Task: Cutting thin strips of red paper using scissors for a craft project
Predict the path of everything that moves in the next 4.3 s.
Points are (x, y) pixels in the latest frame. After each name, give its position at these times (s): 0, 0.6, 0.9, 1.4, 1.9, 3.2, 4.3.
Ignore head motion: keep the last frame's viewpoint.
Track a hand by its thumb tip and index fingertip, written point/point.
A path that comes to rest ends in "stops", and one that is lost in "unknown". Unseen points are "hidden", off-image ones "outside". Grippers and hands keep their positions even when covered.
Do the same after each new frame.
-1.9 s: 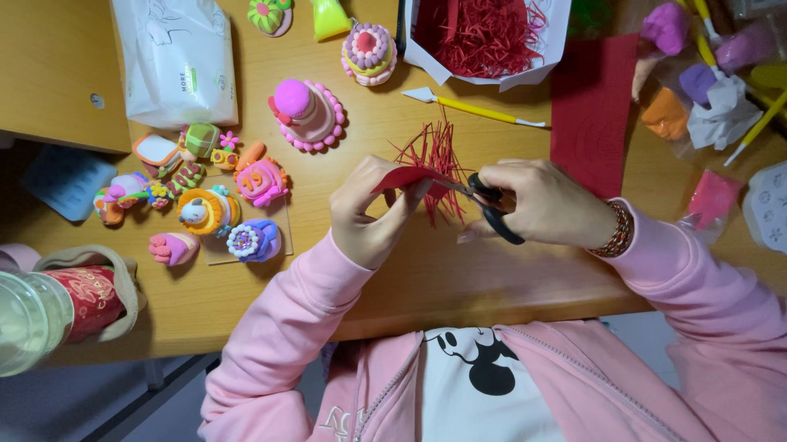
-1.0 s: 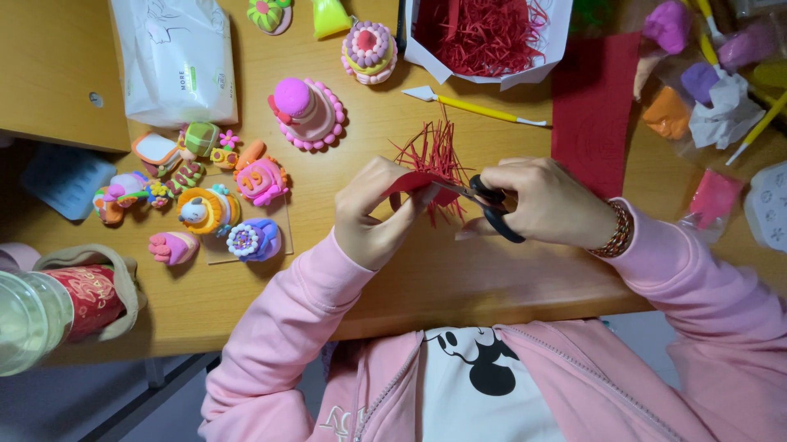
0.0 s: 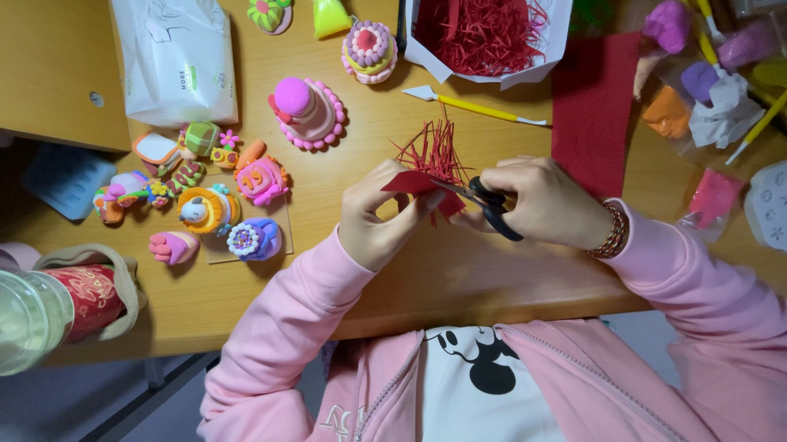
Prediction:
black-handled scissors: (475, 196) (476, 198) (475, 199) (475, 198) (474, 200) (475, 200) (485, 184)
small piece of red paper: (421, 185) (428, 190) (432, 193) (435, 193) (441, 197) (453, 207) (409, 174)
left hand: (443, 194)/(440, 193) (450, 199)/(447, 198) (452, 202)/(451, 200) (457, 205)/(456, 200) (466, 209)/(466, 203) (473, 222)/(469, 218) (435, 183)/(432, 184)
right hand: (464, 221)/(504, 208) (465, 216)/(499, 207) (464, 218)/(499, 209) (466, 213)/(503, 208) (467, 214)/(501, 206) (477, 209)/(500, 207) (469, 219)/(482, 200)

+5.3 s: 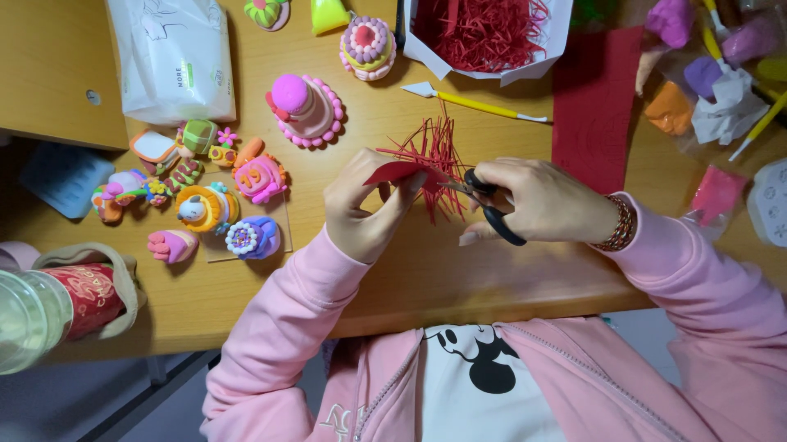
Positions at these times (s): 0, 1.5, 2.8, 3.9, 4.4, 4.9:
small piece of red paper: (405, 172) (413, 183) (426, 189) (437, 196) (443, 199) (447, 204)
left hand: (427, 176)/(421, 178) (432, 186)/(430, 191) (457, 200)/(453, 199) (460, 209)/(461, 203) (467, 215)/(464, 210) (470, 218)/(468, 215)
right hand: (468, 239)/(484, 204) (464, 220)/(502, 204) (464, 213)/(500, 208) stops

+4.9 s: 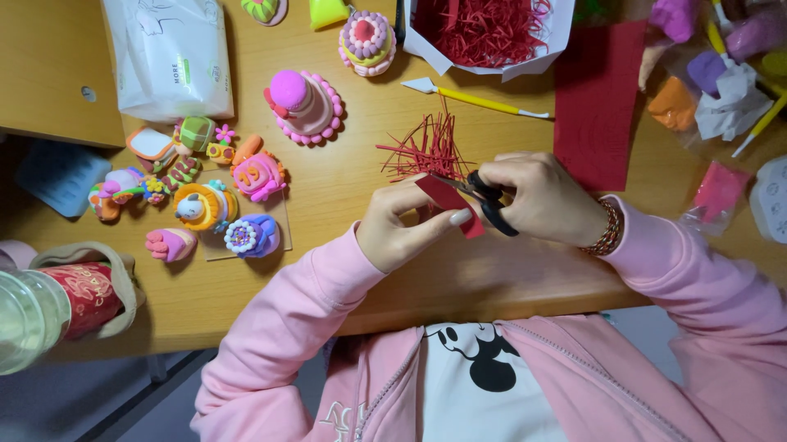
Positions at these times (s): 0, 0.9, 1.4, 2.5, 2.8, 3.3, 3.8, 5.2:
small piece of red paper: (449, 201) (453, 197) (451, 199) (404, 172) (411, 177) (412, 178) (412, 178) (422, 186)
left hand: (472, 216)/(470, 213) (483, 216)/(477, 215) (471, 214)/(466, 213) (430, 173)/(426, 173) (431, 182)/(431, 182) (433, 181)/(433, 181) (429, 183)/(430, 183) (443, 193)/(442, 193)
right hand: (463, 209)/(505, 202) (468, 203)/(499, 199) (463, 205)/(498, 201) (466, 233)/(482, 198) (466, 230)/(489, 197) (461, 238)/(488, 200) (464, 224)/(494, 202) (465, 214)/(501, 202)

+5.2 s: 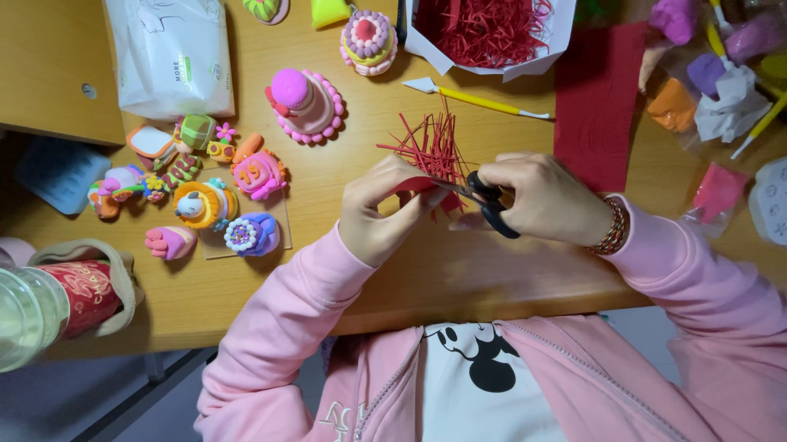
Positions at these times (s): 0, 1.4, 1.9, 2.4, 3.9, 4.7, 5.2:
small piece of red paper: (423, 185) (432, 190) (433, 191) (439, 193) (453, 203) (453, 196) (452, 195)
left hand: (444, 192)/(443, 192) (461, 203)/(460, 199) (467, 205)/(466, 202) (472, 207)/(472, 204) (476, 219)/(474, 218) stops

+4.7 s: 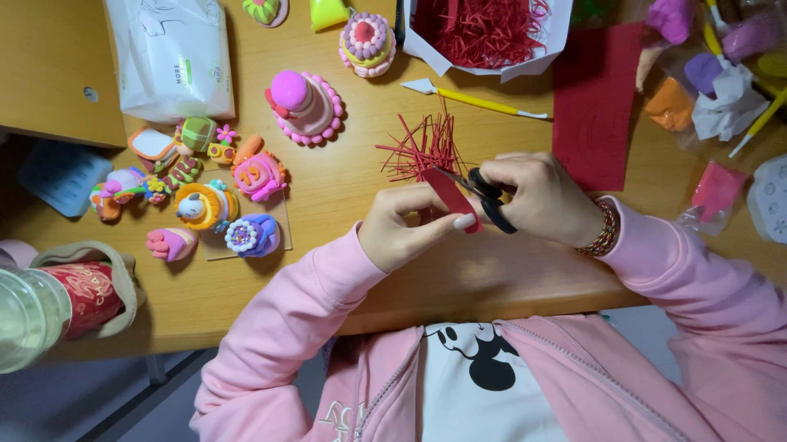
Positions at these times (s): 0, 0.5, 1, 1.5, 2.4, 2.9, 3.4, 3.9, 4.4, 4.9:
small piece of red paper: (451, 195) (451, 194) (440, 190) (395, 166) (405, 174) (417, 180) (415, 181) (421, 183) stops
left hand: (479, 217)/(473, 217) (478, 218)/(473, 217) (469, 212)/(464, 211) (425, 174)/(420, 179) (434, 181)/(429, 182) (438, 184)/(438, 187) (439, 186)/(437, 188) (450, 194)/(446, 197) (449, 195)/(447, 190) (434, 185)/(430, 188)
right hand: (460, 206)/(501, 201) (461, 205)/(504, 202) (462, 203)/(498, 199) (462, 235)/(478, 198) (461, 221)/(494, 202) (458, 222)/(496, 204) (464, 214)/(501, 203) (461, 213)/(502, 203) (461, 206)/(503, 201) (459, 215)/(498, 204)

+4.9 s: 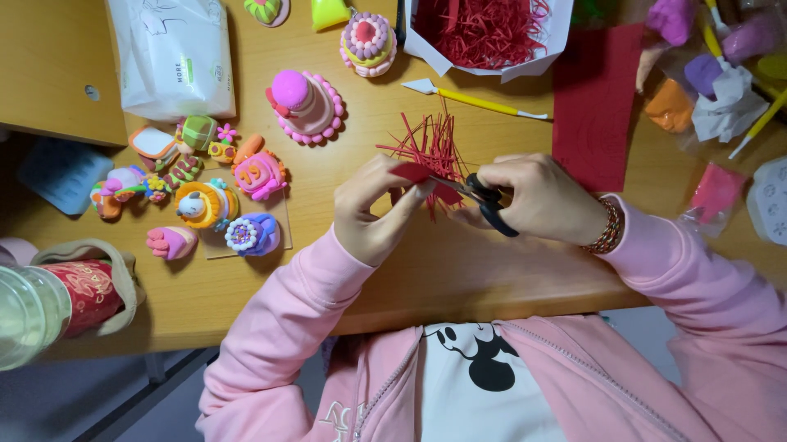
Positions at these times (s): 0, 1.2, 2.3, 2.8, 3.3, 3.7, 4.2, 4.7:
black-handled scissors: (472, 194) (471, 197) (472, 196) (473, 195) (474, 193) (475, 192) (479, 189) (483, 180)
small piece of red paper: (423, 177) (433, 185) (445, 192) (449, 194) (453, 196) (453, 197) (456, 192) (413, 162)
left hand: (434, 184)/(430, 187) (447, 189)/(445, 194) (457, 199)/(459, 198) (459, 200)/(461, 202) (460, 203)/(460, 208) (461, 205)/(451, 213) (468, 209)/(455, 215) (431, 177)/(431, 180)
right hand: (459, 215)/(498, 204) (459, 211)/(499, 205) (457, 210)/(498, 203) (458, 208)/(500, 201) (466, 209)/(500, 199) (465, 203)/(498, 198) (471, 201)/(502, 199) (463, 206)/(481, 193)

